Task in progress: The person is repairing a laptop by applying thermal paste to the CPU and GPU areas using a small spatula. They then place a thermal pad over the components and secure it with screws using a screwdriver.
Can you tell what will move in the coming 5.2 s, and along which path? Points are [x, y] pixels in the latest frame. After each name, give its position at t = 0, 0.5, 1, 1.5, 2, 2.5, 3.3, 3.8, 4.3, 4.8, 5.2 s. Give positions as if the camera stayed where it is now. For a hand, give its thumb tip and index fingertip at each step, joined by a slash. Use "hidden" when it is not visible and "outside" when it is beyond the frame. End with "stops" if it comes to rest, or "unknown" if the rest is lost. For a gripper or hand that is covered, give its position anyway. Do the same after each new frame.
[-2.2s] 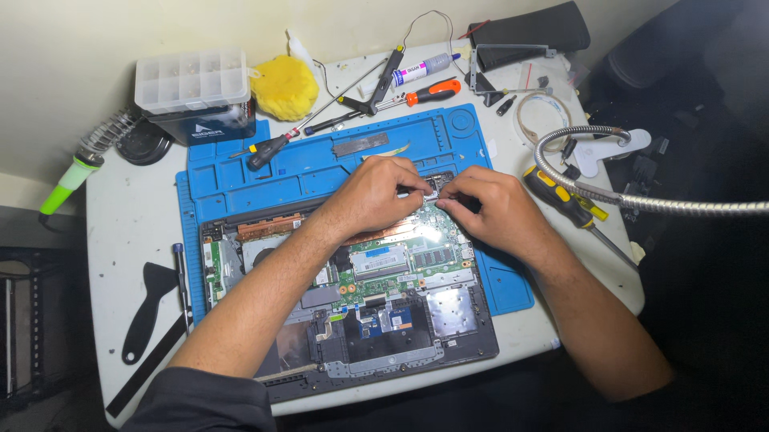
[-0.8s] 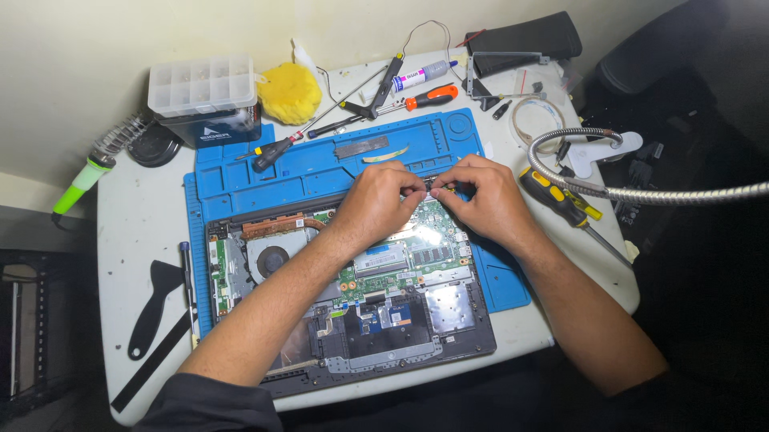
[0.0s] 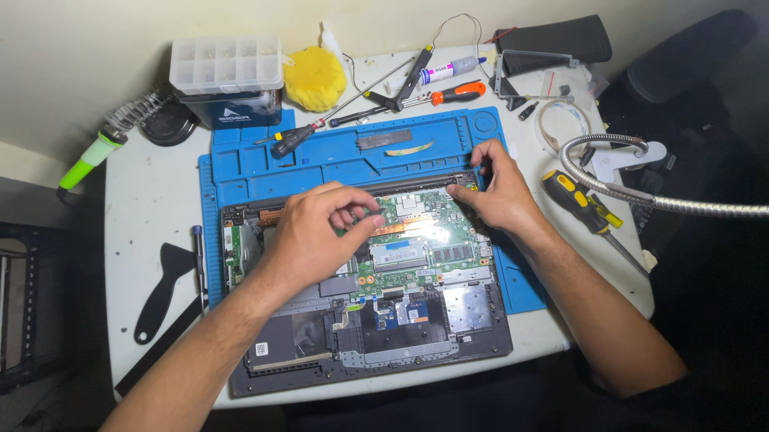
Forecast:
precision screwdriver with blue cap: [201, 268] [201, 268] [201, 268] [201, 268] [200, 298] [200, 332] [92, 241] [128, 200] [136, 197] [142, 195] [147, 193]
left hand: [373, 222]/[374, 211] [219, 321]/[218, 314] [153, 362]/[155, 356] [235, 352]/[223, 336] [202, 262]/[201, 236] [200, 239]/[199, 218] [90, 245]/[83, 239] [116, 204]/[121, 198] [119, 200]/[127, 195] [134, 203]/[83, 170] [159, 183]/[79, 166]
right hand: [455, 191]/[473, 164] [451, 190]/[461, 164] [453, 189]/[467, 165] [460, 187]/[470, 168] [464, 216]/[472, 197] [507, 267]/[513, 253] [525, 259]/[536, 249] [533, 255]/[544, 248] stops

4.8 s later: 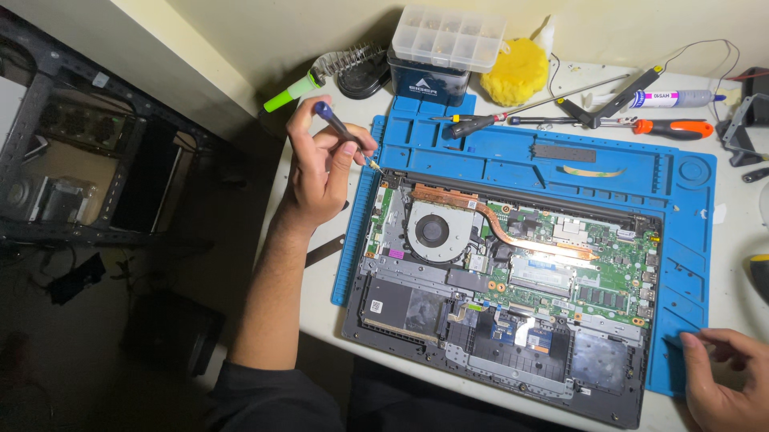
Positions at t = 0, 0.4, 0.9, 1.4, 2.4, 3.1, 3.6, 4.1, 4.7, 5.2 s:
precision screwdriver with blue cap: [350, 139] [354, 139] [356, 144] [363, 142] [307, 192] [337, 167] [334, 165] [338, 183] [345, 193] [345, 193]
left hand: [350, 145]/[330, 105] [371, 134]/[330, 101] [363, 134]/[361, 133] [370, 133]/[371, 129] [299, 223]/[316, 216] [328, 179]/[330, 183] [326, 179]/[327, 174] [332, 208]/[330, 205] [575, 157]/[561, 142] [611, 94]/[621, 90]
right hand: [688, 333]/[705, 331] [686, 334]/[705, 331] [690, 334]/[707, 331] [690, 333]/[706, 332] [719, 342]/[735, 348] [628, 308]/[645, 294] [673, 330]/[693, 323] [682, 336]/[704, 333] [691, 366]/[711, 365] [708, 373]/[726, 374]

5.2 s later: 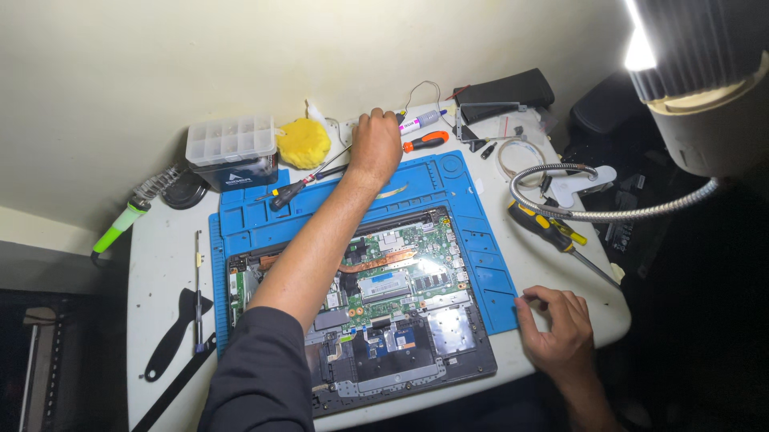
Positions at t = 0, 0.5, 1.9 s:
black wired laptop speaker assembly: [398, 119] [404, 127] [367, 168]
gray metal hinge bracket: [481, 104] [481, 104] [461, 132]
left hand: [383, 132]/[389, 127] [413, 128]/[410, 122] [364, 182]/[365, 170]
right hand: [519, 300]/[528, 295] [517, 300]/[525, 295] [447, 174]/[450, 164]

